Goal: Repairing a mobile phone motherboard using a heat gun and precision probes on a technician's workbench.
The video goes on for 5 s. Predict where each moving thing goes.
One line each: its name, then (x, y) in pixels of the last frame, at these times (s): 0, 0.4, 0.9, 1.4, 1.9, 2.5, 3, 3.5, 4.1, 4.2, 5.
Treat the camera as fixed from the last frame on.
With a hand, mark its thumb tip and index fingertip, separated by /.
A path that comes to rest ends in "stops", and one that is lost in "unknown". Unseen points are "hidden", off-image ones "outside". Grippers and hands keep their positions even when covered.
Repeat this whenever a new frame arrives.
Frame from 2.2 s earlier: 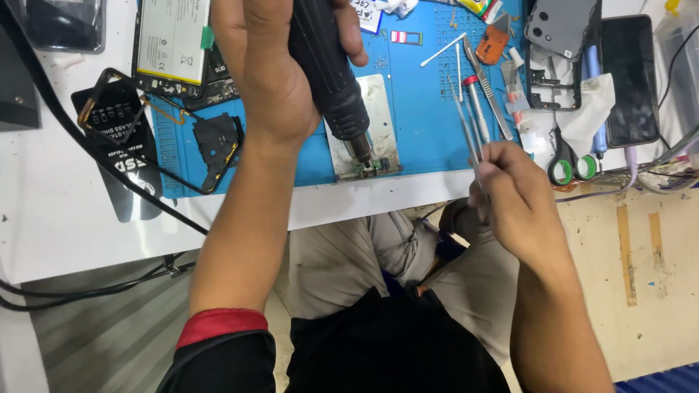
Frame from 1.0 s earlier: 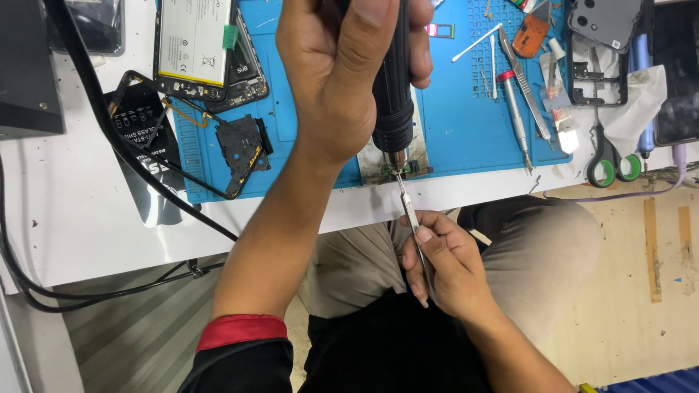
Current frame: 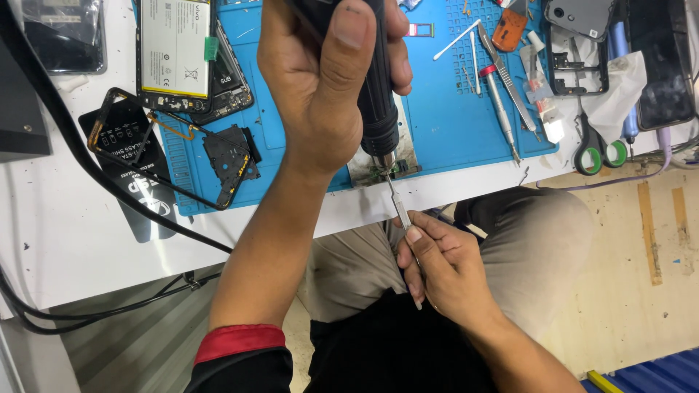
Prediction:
black heat gun: (366, 68) (371, 65) (372, 64) (370, 64) (358, 58) (362, 55) (362, 54) (361, 53) (355, 51) (356, 52) (342, 46)
left hand: (354, 11)/(360, 6) (361, 12)/(363, 8) (355, 11)/(355, 4) (353, 13)/(352, 6) (337, 7)/outside (349, 12)/outside (350, 14)/outside (349, 15)/outside (341, 16)/(342, 1) (341, 17)/(342, 2) (324, 15)/outside
right hand: (411, 230)/(389, 221) (412, 230)/(389, 224) (413, 229)/(392, 225) (412, 228)/(390, 227) (411, 230)/(389, 231) (412, 230)/(389, 224) (412, 228)/(398, 252) (413, 227)/(405, 255) (413, 225)/(407, 260) (413, 227)/(401, 249) (404, 235)/(383, 228)

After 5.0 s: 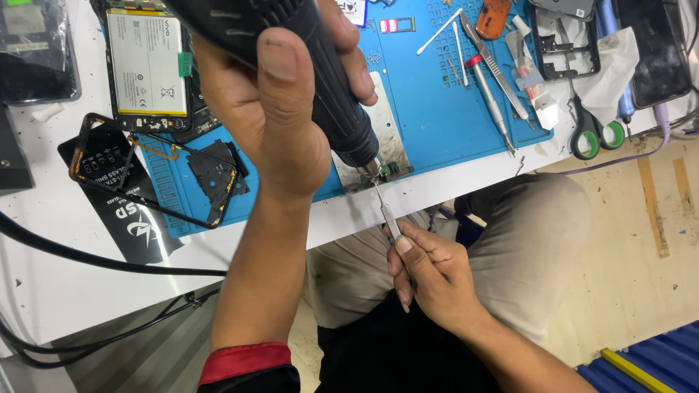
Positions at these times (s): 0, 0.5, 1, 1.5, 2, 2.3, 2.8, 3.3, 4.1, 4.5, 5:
black heat gun: (306, 66) (300, 63) (266, 74) (129, 230) (66, 346) (48, 362) outside outside outside outside outside
metal tweezers: (395, 235) (395, 235) (415, 239) (453, 251) (481, 260) (481, 260) (472, 202) (493, 192) (495, 214) (481, 184) (436, 120)
tiny metal connector: hidden (378, 176) (394, 197) (428, 223) (446, 238) (444, 237) (450, 161) hidden hidden hidden hidden
left hand: (278, 38)/(286, 6) (267, 39)/(278, 3) (209, 63)/(248, 15) (34, 313)/(136, 202) outside/(25, 323) outside/(7, 338) outside outside outside outside (274, 182)/(272, 168)
right hand: (401, 241)/(379, 234) (401, 241)/(392, 269) (415, 255)/(416, 233) (460, 265)/(459, 242) (497, 266)/(491, 256) (499, 273)/(491, 258) (477, 201)/(463, 183) (497, 200)/(486, 194) (503, 226)/(483, 209) (487, 204)/(484, 182) (445, 138)/(448, 124)

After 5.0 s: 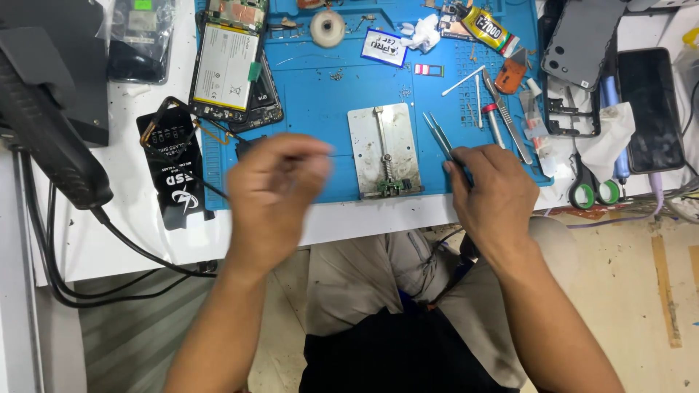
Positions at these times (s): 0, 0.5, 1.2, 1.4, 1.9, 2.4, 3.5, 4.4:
small green circuit board: (393, 187) (393, 187) (393, 190) (390, 189) (391, 189) (402, 182) (410, 219) (326, 177)
left hand: (309, 161)/(309, 151) (384, 148)/(371, 163) (387, 174)/(391, 180) (384, 179)/(392, 182) (383, 181)/(391, 184) (381, 156)/(392, 153) (387, 211)/(385, 234) (314, 326)/(320, 329)
right hand: (453, 164)/(458, 153) (468, 179)/(472, 165) (418, 188)/(409, 171) (416, 189)/(411, 171) (415, 187)/(411, 169) (422, 185)/(424, 166) (426, 226)/(436, 206) (389, 186)/(392, 164)

